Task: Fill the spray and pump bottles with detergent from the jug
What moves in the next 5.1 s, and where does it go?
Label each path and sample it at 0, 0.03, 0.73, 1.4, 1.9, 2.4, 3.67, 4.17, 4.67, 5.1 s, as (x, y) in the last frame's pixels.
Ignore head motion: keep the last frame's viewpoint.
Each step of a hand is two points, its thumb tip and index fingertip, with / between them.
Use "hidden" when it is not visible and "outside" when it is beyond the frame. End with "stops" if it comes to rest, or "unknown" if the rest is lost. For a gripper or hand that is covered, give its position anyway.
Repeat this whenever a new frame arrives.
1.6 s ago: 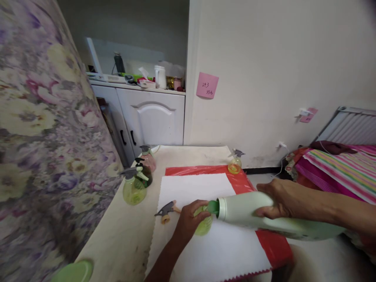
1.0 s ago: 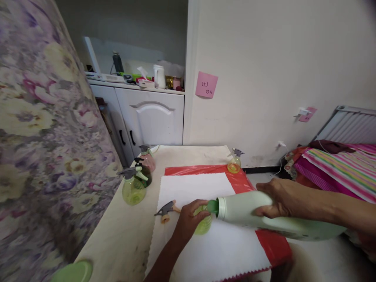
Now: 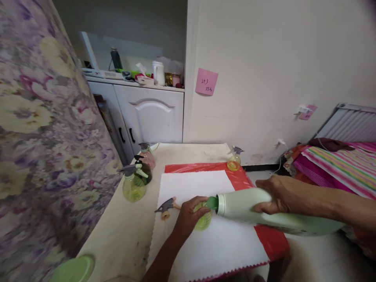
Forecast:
pale green detergent jug: (275, 212) (275, 213) (269, 219) (271, 218) (229, 184) (223, 186) stops
yellow-green spray bottle: (203, 218) (203, 218) (201, 217) (203, 219) (203, 216) (203, 215) (210, 220) (206, 219) (229, 238) (230, 247)
grey and peach spray head: (167, 206) (167, 206) (167, 206) (167, 206) (167, 206) (167, 206) (166, 206) (168, 229) (181, 231) (218, 219)
left hand: (209, 208)/(211, 202) (209, 208)/(211, 203) (207, 206)/(209, 201) (207, 205)/(212, 199) (204, 205)/(209, 198) (202, 204)/(207, 198) (168, 204)/(166, 212) (178, 233)/(173, 228) (191, 234)/(180, 220) (227, 224)/(209, 210)
right hand: (256, 209)/(268, 203) (256, 209)/(268, 203) (256, 212)/(261, 206) (267, 202)/(274, 206) (254, 177)/(249, 191) (245, 185)/(239, 197) (238, 241)/(233, 229) (199, 235)/(201, 200) (222, 254)/(218, 217) (227, 266)/(219, 226)

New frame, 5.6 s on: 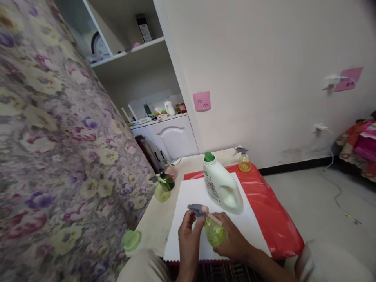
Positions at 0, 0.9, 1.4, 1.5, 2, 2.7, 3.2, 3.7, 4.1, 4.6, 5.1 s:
yellow-green spray bottle: (214, 231) (214, 232) (215, 234) (215, 233) (215, 235) (216, 237) (220, 241) (220, 251) (224, 245) (213, 235) (218, 240)
grey and peach spray head: (200, 211) (197, 207) (197, 212) (197, 213) (196, 214) (196, 212) (197, 211) (195, 208) (194, 209) (191, 211) (198, 212)

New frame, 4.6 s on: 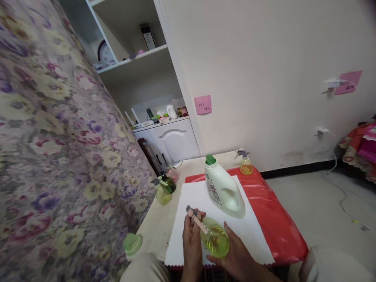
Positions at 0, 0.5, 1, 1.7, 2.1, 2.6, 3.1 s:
yellow-green spray bottle: (215, 238) (220, 243) (217, 238) (214, 239) (214, 239) (213, 238) (214, 250)
left hand: (199, 217)/(199, 213) (204, 219)/(206, 214) (202, 218)/(204, 213) (201, 221)/(203, 213) (202, 221)/(202, 212) (205, 219)/(202, 212) (204, 224)/(206, 217)
right hand: (224, 224)/(211, 228) (222, 223)/(207, 249) (222, 221)/(207, 245) (220, 223)/(206, 238) (220, 221)/(206, 238) (220, 231)/(207, 227) (222, 260)/(207, 243)

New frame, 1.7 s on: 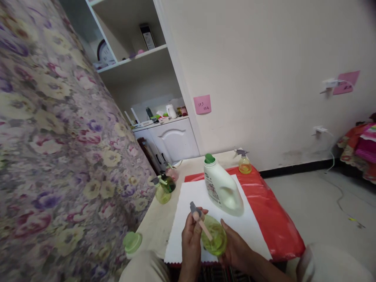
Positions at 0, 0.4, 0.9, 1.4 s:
yellow-green spray bottle: (213, 237) (213, 236) (212, 235) (212, 247)
right hand: (219, 220)/(205, 235) (219, 219)/(205, 236) (219, 229)/(206, 225) (220, 256)/(206, 240)

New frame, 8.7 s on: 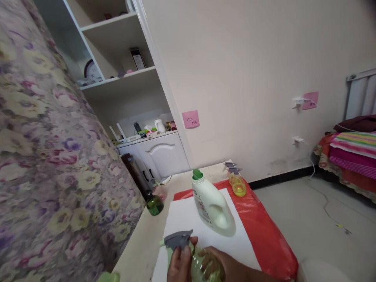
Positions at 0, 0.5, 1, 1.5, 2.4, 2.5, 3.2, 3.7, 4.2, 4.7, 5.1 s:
yellow-green spray bottle: (206, 266) (207, 278) outside (205, 273) (211, 252) (209, 247) (187, 242) stops
grey and green spray head: (181, 236) (180, 238) (181, 240) (169, 236) (144, 224) (148, 225) (164, 233) stops
right hand: outside/(197, 258) outside/(198, 267) outside/(196, 268) outside/(201, 262) (213, 276)/(212, 236) (210, 269)/(211, 232) (187, 262)/(196, 227) (211, 253)/(215, 237) (220, 214)/(226, 204) (217, 203)/(222, 216) (218, 203)/(222, 217)

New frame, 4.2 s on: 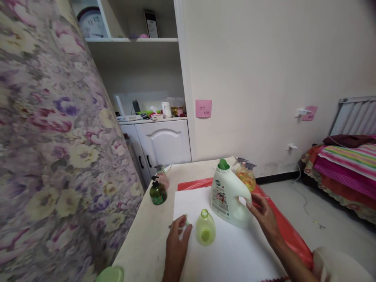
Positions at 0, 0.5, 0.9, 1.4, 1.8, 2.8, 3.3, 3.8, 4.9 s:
pale green detergent jug: (230, 196) (230, 196) (230, 195) (230, 197) (231, 195) (272, 235) (273, 234) (273, 233) (271, 226)
yellow-green spray bottle: (206, 229) (207, 228) (206, 230) (207, 230) (206, 230) (207, 241) stops
left hand: (191, 226)/(186, 218) (210, 217)/(211, 208) (207, 218)/(211, 211) (209, 219)/(212, 212) (208, 219)/(211, 212) (211, 227)/(213, 219) stops
right hand: (248, 203)/(250, 194) (243, 192)/(247, 206) (243, 192)/(247, 206) (242, 191)/(248, 206) (239, 186)/(248, 198) (255, 220)/(262, 222) unknown

